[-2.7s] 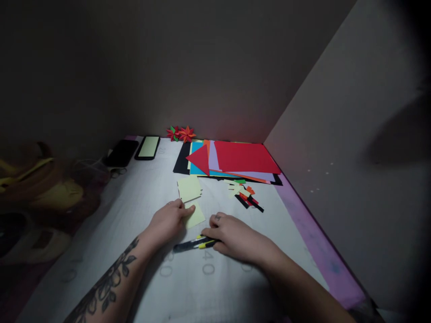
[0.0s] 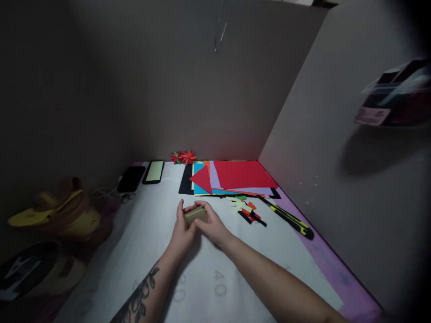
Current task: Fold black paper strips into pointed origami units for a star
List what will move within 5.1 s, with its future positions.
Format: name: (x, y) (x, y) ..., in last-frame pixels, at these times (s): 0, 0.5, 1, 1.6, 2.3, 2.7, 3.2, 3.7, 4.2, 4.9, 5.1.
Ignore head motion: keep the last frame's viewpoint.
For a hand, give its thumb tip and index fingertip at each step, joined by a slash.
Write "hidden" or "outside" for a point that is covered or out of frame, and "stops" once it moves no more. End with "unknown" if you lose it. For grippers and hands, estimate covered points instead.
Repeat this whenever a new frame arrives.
stack of pale yellow and black paper squares: (195, 215) (195, 218) (198, 218) (196, 219) (194, 217) (190, 216) (190, 220) (190, 220) (193, 223) (177, 210) (176, 214)
black paper square: hidden hidden hidden hidden hidden hidden hidden hidden (196, 222) (205, 205) (202, 209)
left hand: (197, 220)/(183, 199) (198, 223)/(185, 198) (198, 222)/(188, 199) (196, 222)/(193, 204) (196, 218)/(190, 209) (195, 219)/(194, 210) (197, 227)/(191, 207) (198, 228)/(192, 205) (198, 232)/(193, 203) (183, 220)/(178, 201) (183, 219)/(178, 203)
right hand: (197, 221)/(197, 203) (207, 226)/(196, 205) (208, 226)/(206, 197) (205, 221)/(197, 210) (208, 225)/(196, 213) (203, 231)/(193, 215) (194, 233)/(192, 223) (199, 227)/(194, 216) (198, 227)/(196, 219) (213, 205)/(215, 206) (211, 208)/(214, 204)

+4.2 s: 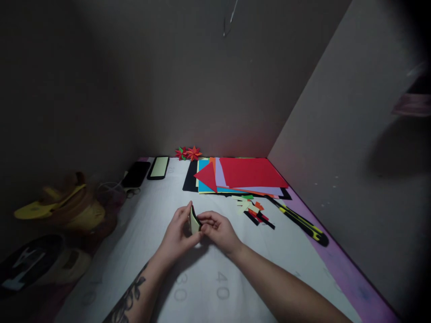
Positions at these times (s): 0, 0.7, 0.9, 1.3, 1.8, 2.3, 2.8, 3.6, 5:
stack of pale yellow and black paper squares: (195, 222) (179, 207) (179, 211) stops
black paper square: (199, 221) (208, 204) (206, 207) (206, 224) (206, 234) (210, 224) (211, 224) (212, 229) (215, 228)
left hand: (200, 232)/(196, 202) (185, 217)/(181, 198) (185, 217)/(181, 200) (205, 224)/(203, 212) (207, 226)/(204, 212) (211, 232)/(208, 219) (210, 230)/(209, 233) (211, 229)/(206, 238) (211, 229)/(200, 221)
right hand: (201, 226)/(198, 218) (217, 204)/(219, 205) (215, 207)/(218, 203) (221, 220)/(211, 218) (219, 234)/(214, 235) (219, 224)/(221, 227) (216, 225)/(219, 228) (217, 224)/(221, 230) (223, 223)/(228, 230)

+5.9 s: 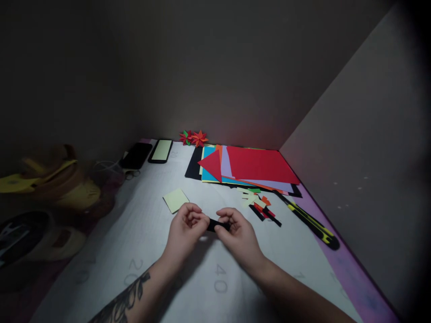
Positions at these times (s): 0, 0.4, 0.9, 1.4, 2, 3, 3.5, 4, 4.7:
black paper square: (216, 226) (219, 224) (219, 227) (218, 226) (219, 225) (217, 223) (219, 231) (210, 231) (215, 235)
left hand: (208, 217)/(200, 213) (208, 219)/(207, 215) (214, 225)/(214, 233) (211, 223)/(213, 229) (213, 225)/(215, 229) (215, 220)/(213, 227) (222, 232)/(217, 233) (209, 217)/(205, 228) (213, 225)/(210, 233)
right hand: (217, 227)/(217, 215) (220, 223)/(225, 212) (220, 226)/(223, 217) (223, 223)/(228, 226) (225, 220)/(228, 225) (216, 218)/(220, 226) (222, 227)/(226, 236) (218, 229)/(224, 238) (219, 228)/(218, 234)

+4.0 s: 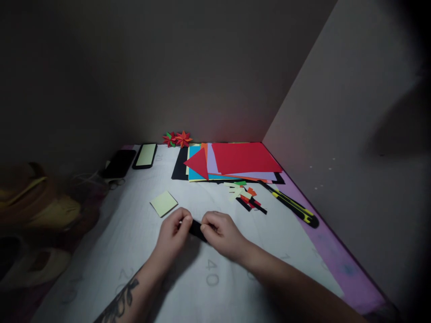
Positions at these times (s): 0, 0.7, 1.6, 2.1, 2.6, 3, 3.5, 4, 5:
black paper square: (197, 230) (202, 233) (200, 234) (185, 219) (200, 227) (201, 225) (197, 214) (200, 212) (201, 213)
left hand: (194, 217)/(192, 228) (199, 223)/(198, 232) (199, 223)/(199, 232) (175, 206)/(175, 216) (185, 209)/(192, 219) (196, 220)/(188, 232) (187, 217)/(188, 206) (190, 230)/(201, 225) (193, 236)/(203, 232)
right hand: (205, 226)/(210, 234) (205, 226)/(204, 231) (202, 227)/(204, 235) (209, 226)/(205, 223) (208, 221)/(205, 224) (212, 214)/(216, 221) (204, 219)/(200, 224) (211, 216)/(205, 219) (207, 210)/(206, 213)

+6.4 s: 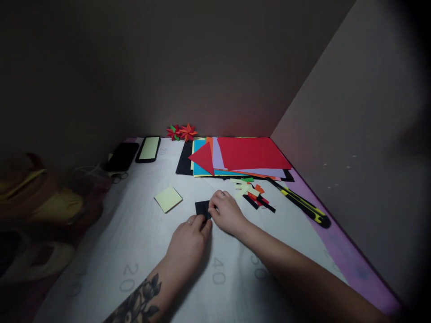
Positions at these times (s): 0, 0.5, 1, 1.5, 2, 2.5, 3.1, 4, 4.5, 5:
left hand: (200, 234)/(210, 224) (206, 241)/(214, 229) (215, 247)/(214, 237) (208, 244)/(213, 237) (205, 246)/(211, 240) (200, 230)/(204, 229) (200, 221)/(205, 223) (202, 213)/(200, 217) stops
right hand: (213, 207)/(211, 211) (213, 207)/(212, 205) (215, 205)/(212, 201) (216, 202)/(215, 200) (217, 202)/(215, 200) (224, 228)/(208, 222) (225, 227)/(207, 223) (223, 226)/(208, 226) stops

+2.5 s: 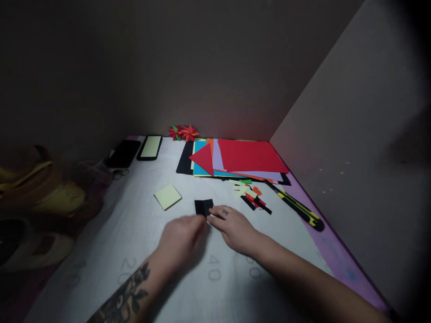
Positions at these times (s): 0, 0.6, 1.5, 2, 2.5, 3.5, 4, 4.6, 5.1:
left hand: (198, 226)/(202, 226) (199, 219)/(203, 220) (201, 211)/(198, 215) (199, 211)/(197, 215) (200, 211)/(197, 216) (199, 211)/(196, 217) (196, 216)/(199, 219) (199, 212)/(197, 217) (198, 212)/(198, 217)

